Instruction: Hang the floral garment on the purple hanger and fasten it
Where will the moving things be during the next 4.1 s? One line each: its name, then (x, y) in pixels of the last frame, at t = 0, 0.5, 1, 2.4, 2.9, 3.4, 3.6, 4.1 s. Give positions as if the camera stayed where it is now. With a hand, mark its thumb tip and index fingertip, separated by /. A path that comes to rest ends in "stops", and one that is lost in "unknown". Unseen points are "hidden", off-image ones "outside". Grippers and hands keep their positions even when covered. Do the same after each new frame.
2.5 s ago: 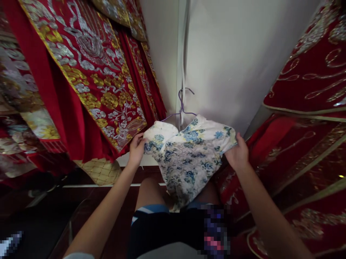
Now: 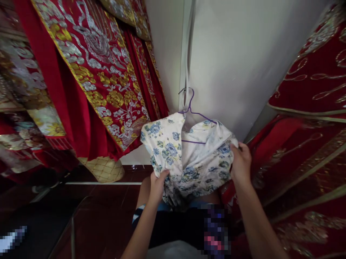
white and blue floral garment: (185, 158) (180, 154) (184, 149) (178, 152) (188, 154) (195, 189) (188, 193) (195, 178)
left hand: (169, 170)/(166, 164) (170, 178)/(168, 172) (189, 177)/(188, 177) (142, 117)/(145, 120) (152, 150)/(152, 153) (190, 167)/(191, 168) (189, 169)/(190, 169) (170, 187)/(167, 187)
right hand: (231, 145)/(235, 143) (186, 170)/(187, 179) (190, 175)/(189, 183) (189, 150)/(189, 156) (196, 165)/(197, 172) (198, 180)/(198, 178) (181, 194)/(178, 185) (210, 149)/(211, 148)

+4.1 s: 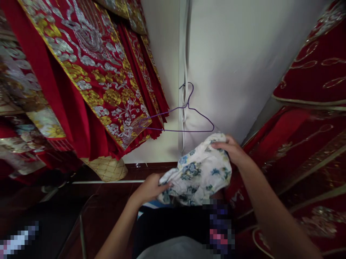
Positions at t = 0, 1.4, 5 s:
white and blue floral garment: (197, 175) (185, 155) hidden
left hand: (172, 184)/(170, 185) (158, 133)/(146, 144) unknown
right hand: (211, 145)/(213, 144) (210, 135)/(210, 138) (227, 193)/(195, 180)

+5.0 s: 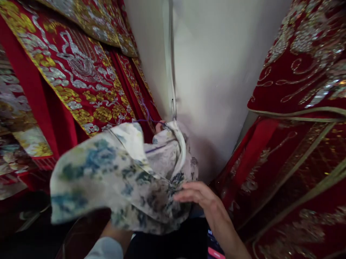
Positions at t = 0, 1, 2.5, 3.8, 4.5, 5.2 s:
white and blue floral garment: hidden (169, 166) (172, 160) (182, 164) (192, 183) (195, 202)
right hand: (211, 203)/(183, 191) (188, 177)/(187, 181) (178, 128)/(179, 132) (185, 179)/(188, 185) (190, 201)/(189, 185) (208, 198)/(210, 197)

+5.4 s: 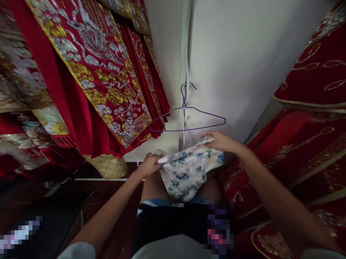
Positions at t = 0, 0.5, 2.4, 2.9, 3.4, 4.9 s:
white and blue floral garment: (187, 169) (181, 156) (193, 150) (194, 141) (144, 191) (190, 152)
purple wire hanger: (184, 109) (184, 109) (184, 109) (182, 100) (143, 134) (189, 107)
left hand: (162, 164)/(164, 163) (154, 141)/(156, 144) (153, 121)/(155, 122) (153, 117)/(153, 119) (150, 128)/(158, 131) (168, 169)/(166, 165)
right hand: (204, 147)/(199, 140) (200, 134)/(202, 138) unknown

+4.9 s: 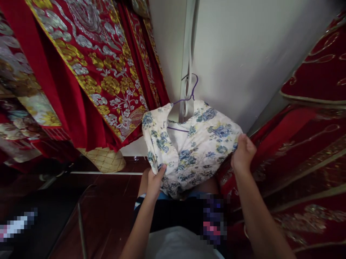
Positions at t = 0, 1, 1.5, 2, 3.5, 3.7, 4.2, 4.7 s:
white and blue floral garment: (189, 147) (173, 144) (171, 144) (170, 144) (180, 141) (185, 144) (185, 142) (193, 144)
left hand: (166, 164)/(164, 160) (187, 178)/(181, 165) (182, 178)/(176, 165) (183, 178)/(177, 167) (182, 166)/(183, 167) (183, 140)/(185, 134) (160, 105)/(162, 108) unknown

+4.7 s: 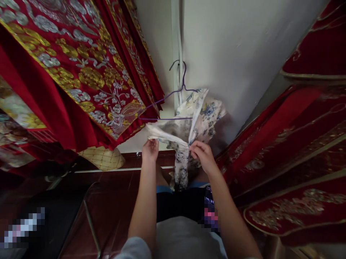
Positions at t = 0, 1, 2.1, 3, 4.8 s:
white and blue floral garment: (189, 137) (194, 180) (175, 144) (187, 136) hidden
right hand: (190, 149)/(191, 152) (196, 163)/(193, 161) (195, 120)/(197, 124) (218, 113)/(218, 112) (171, 211)/(167, 186)

